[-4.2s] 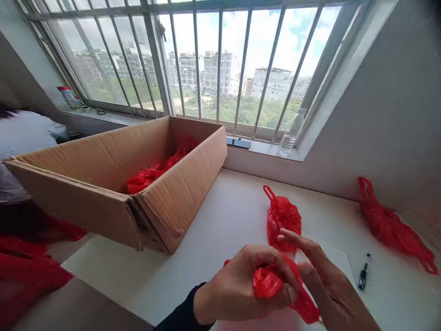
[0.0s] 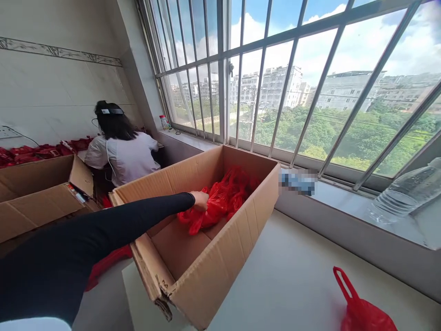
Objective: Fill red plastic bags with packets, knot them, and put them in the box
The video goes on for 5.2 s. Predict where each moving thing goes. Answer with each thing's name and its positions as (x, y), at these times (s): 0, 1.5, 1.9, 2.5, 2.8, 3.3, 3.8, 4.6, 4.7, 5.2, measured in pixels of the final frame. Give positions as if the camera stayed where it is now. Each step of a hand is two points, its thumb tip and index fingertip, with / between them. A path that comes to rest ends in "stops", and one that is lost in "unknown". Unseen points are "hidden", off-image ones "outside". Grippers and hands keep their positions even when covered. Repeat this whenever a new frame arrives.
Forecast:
filled red plastic bag: (201, 213) hidden (226, 201) (226, 201) (226, 201) hidden hidden hidden hidden hidden
filled red plastic bag: (365, 315) (365, 315) (365, 315) outside outside outside outside outside outside outside

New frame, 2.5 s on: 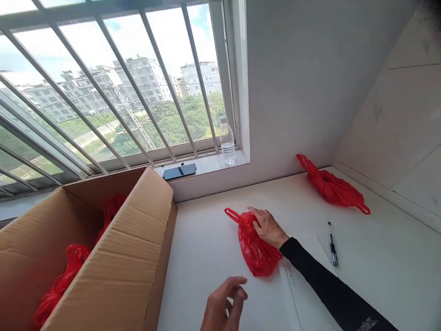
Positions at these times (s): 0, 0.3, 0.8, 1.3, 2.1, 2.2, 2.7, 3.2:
filled red plastic bag: (258, 246) (267, 280) (278, 317) outside outside outside outside outside
right hand: (255, 221)/(247, 212) (263, 243)/(255, 242) (300, 303)/(290, 281) (316, 297)/(309, 293) outside outside outside outside

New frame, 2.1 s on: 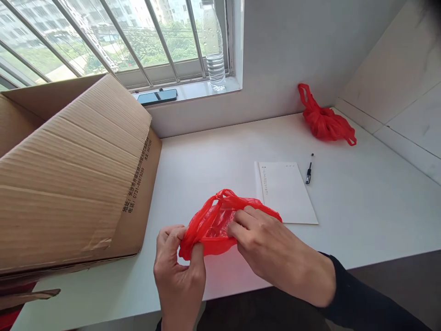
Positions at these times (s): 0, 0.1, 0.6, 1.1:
filled red plastic bag: (222, 225) (221, 229) (222, 234) (221, 240)
left hand: (193, 238)/(201, 238) (194, 239)/(202, 241) (215, 246)/(208, 260) (205, 254)/(212, 242)
right hand: (250, 235)/(239, 245) (251, 239)/(242, 249) (244, 243)/(222, 225) (233, 239)/(237, 249)

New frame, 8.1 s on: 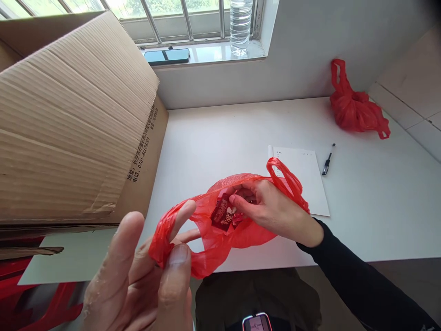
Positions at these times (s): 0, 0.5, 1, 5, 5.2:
filled red plastic bag: (231, 216) (237, 210) (246, 209) (248, 238) (259, 236)
right hand: (230, 197)/(222, 201) (284, 211)/(270, 206) (330, 194)/(327, 180) (263, 240)/(254, 233) (270, 224)/(258, 216)

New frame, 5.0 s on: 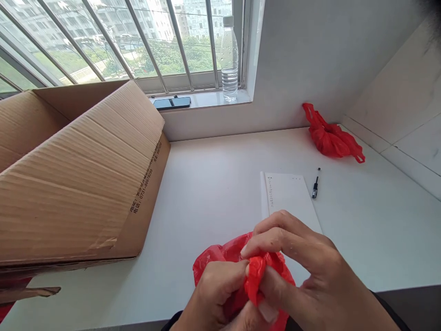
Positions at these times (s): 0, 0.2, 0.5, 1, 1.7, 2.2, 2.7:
filled red plastic bag: (238, 268) (248, 267) (238, 267) (243, 253) (237, 267) (240, 263) (243, 253)
right hand: (251, 270)/(242, 264) (256, 255)/(246, 248) (249, 264)/(238, 255) (236, 273)/(228, 220) (233, 252)/(227, 246) (240, 239)/(246, 240) (252, 225)/(249, 229)

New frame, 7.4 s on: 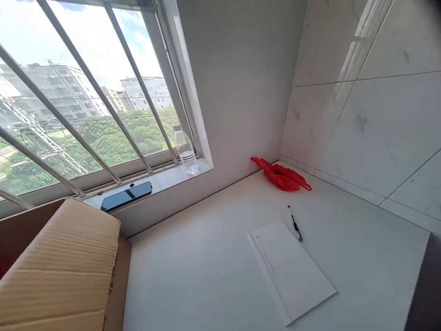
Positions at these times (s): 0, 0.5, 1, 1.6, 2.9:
filled red plastic bag: (279, 179) (278, 175) (261, 196) outside outside

